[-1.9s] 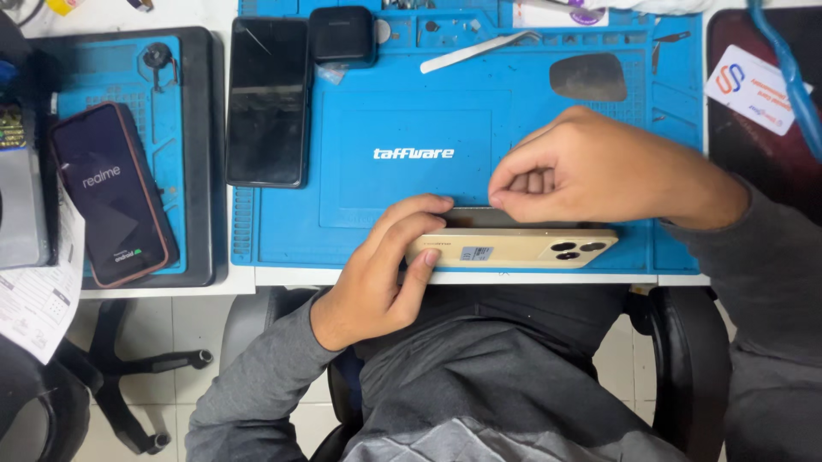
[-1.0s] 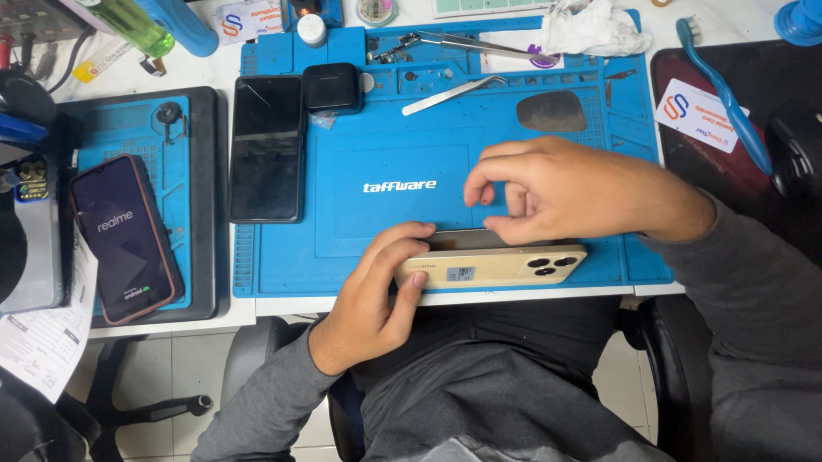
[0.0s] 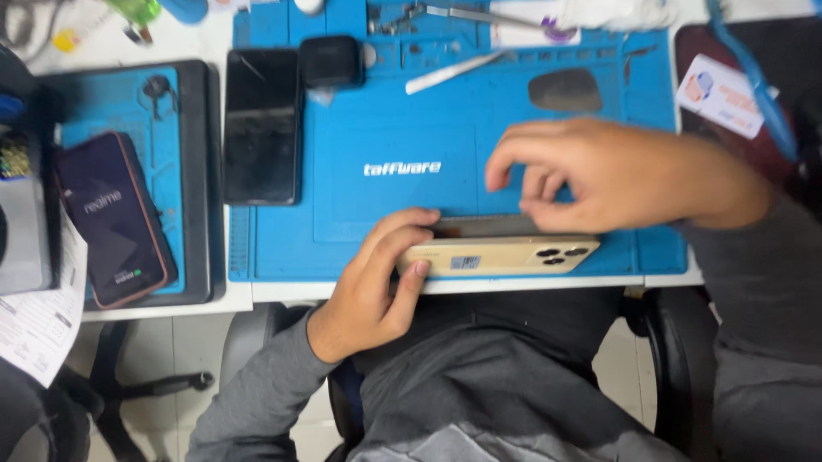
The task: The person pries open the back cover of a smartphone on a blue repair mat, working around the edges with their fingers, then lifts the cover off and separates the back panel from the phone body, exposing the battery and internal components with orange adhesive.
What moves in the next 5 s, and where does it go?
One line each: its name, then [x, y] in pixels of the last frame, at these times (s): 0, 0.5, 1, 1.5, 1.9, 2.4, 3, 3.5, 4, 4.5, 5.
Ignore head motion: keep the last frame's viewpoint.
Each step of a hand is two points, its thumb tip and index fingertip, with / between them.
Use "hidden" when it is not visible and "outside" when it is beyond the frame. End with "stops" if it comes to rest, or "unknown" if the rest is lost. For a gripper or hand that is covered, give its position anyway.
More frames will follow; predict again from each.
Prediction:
gold smartphone: [498, 252] [493, 221] [496, 229] [499, 232] [503, 236] [503, 242] [503, 251] [504, 249] [505, 246] [501, 236] [501, 238]
left hand: [420, 261]/[424, 233] [422, 232]/[425, 205] [424, 238]/[427, 212] [427, 240]/[429, 214] [431, 245]/[434, 219] [429, 251]/[434, 224] [430, 261]/[434, 233] [430, 257]/[435, 230] [431, 255]/[436, 227] [428, 246]/[431, 220] [429, 246]/[432, 220]
right hand: [525, 218]/[494, 191] [503, 172]/[487, 167] [503, 197]/[480, 193] [513, 201]/[491, 192] [521, 177]/[498, 174] [511, 209]/[501, 199] [515, 219]/[499, 207] [524, 220]/[501, 211] [538, 216]/[502, 209] [527, 186]/[521, 190] [504, 205]/[495, 195]

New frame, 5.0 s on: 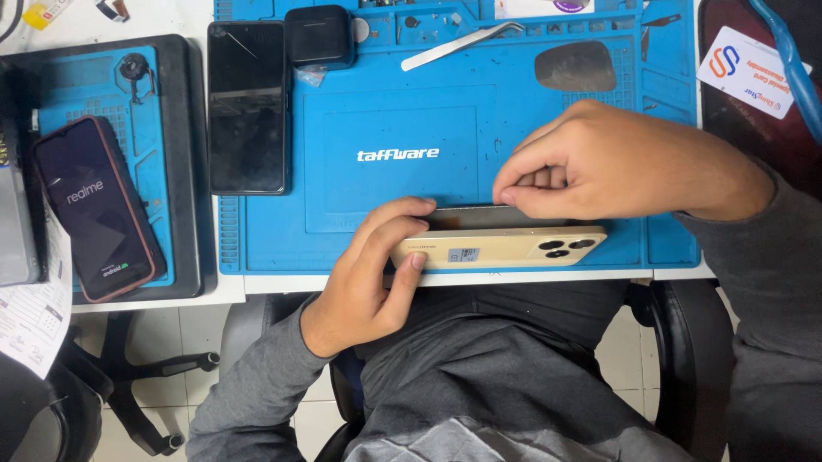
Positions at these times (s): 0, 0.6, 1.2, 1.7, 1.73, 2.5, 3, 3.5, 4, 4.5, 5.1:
right hand: [502, 207]/[493, 194] [526, 211]/[501, 200] [514, 210]/[494, 199] [526, 204]/[503, 203] [527, 205]/[503, 203] [544, 193]/[523, 193] [532, 192]/[526, 199] [543, 151]/[582, 154] [528, 183]/[532, 168] [513, 200]/[507, 191] [526, 217]/[486, 192]

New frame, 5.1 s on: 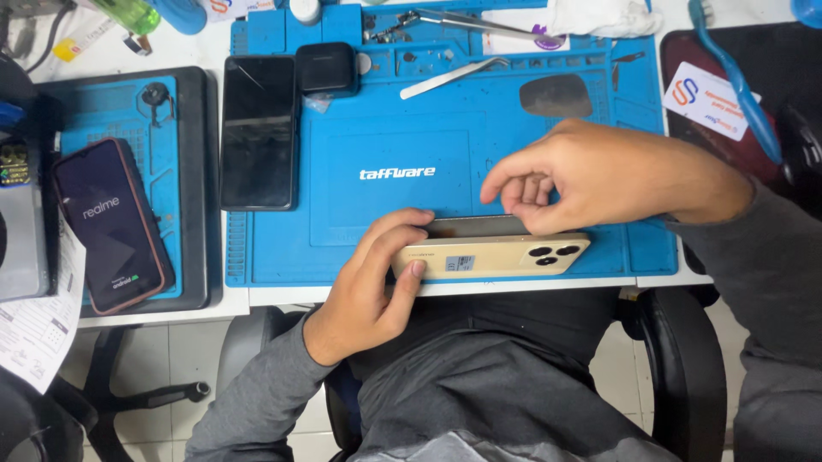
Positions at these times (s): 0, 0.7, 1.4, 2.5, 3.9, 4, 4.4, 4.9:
gold smartphone: [491, 252] [498, 253] [495, 245] [499, 237] stops
left hand: [416, 262]/[421, 233] [422, 262]/[427, 233] [417, 254]/[421, 227] [426, 245]/[428, 219] stops
right hand: [518, 221]/[481, 199] [525, 223]/[501, 198] [517, 219]/[501, 190] [513, 203]/[498, 176] [530, 206]/[503, 180] [529, 215]/[504, 185] [524, 194]/[514, 180] [529, 192]/[525, 179]

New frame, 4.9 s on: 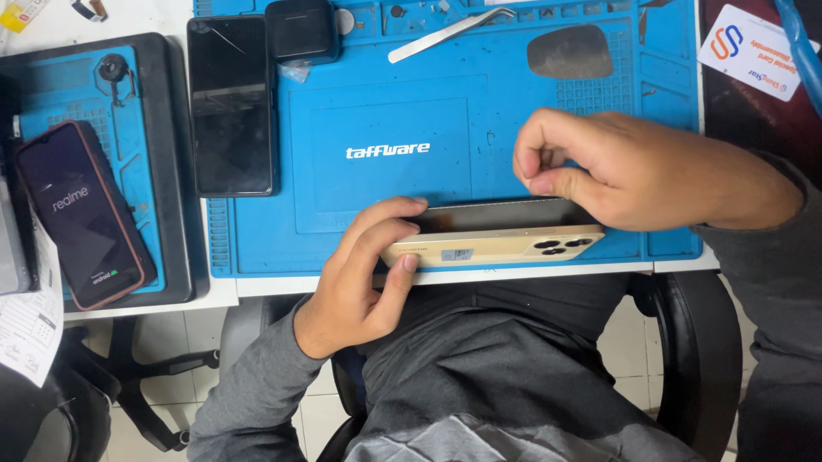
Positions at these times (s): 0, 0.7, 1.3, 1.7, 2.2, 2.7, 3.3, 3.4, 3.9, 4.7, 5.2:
right hand: [531, 186]/[527, 170] [549, 129]/[533, 105] [542, 177]/[542, 168] [534, 224]/[526, 206] [562, 198]/[533, 195] [529, 181]/[541, 178] [502, 211]/[496, 199] [508, 202]/[503, 201] [515, 185]/[502, 172] [540, 206]/[515, 195] [541, 200]/[516, 194]

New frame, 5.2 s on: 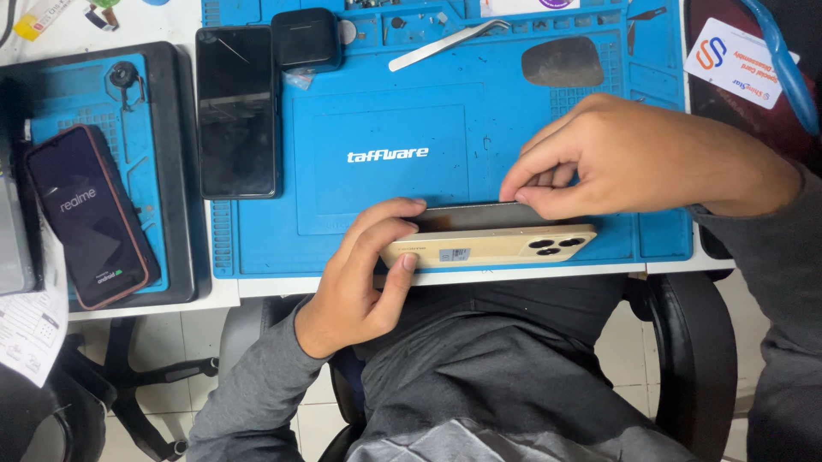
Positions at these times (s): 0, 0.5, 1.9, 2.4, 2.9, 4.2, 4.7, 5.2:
right hand: [535, 200]/[511, 194] [530, 200]/[501, 197] [532, 203]/[500, 201] [535, 191]/[507, 193] [540, 196]/[513, 195] [536, 192]/[527, 191] [551, 187]/[543, 186] [572, 172]/[579, 170]

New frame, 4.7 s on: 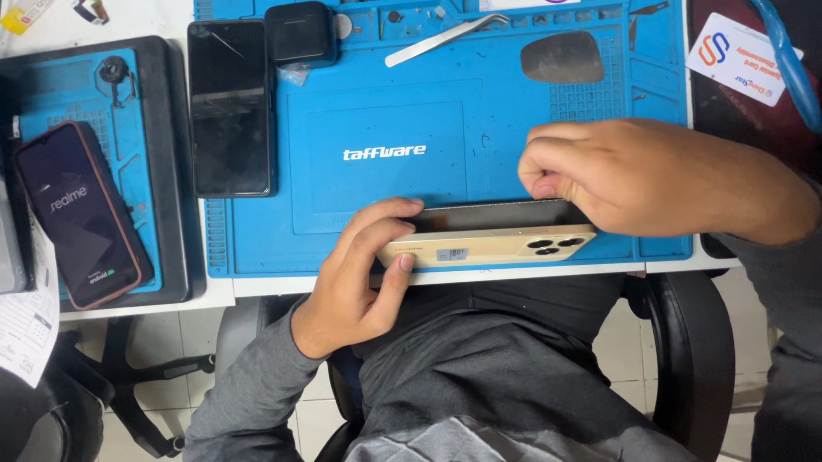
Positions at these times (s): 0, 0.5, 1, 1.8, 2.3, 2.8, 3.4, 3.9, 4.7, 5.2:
right hand: [550, 188]/[542, 187] [571, 173]/[579, 170] [588, 165]/[586, 186] [572, 185]/[552, 172] [564, 218]/[561, 206] [563, 214]/[561, 202] [599, 193]/[604, 186] [629, 170]/[619, 181] [658, 168]/[649, 178] [694, 157]/[677, 161]

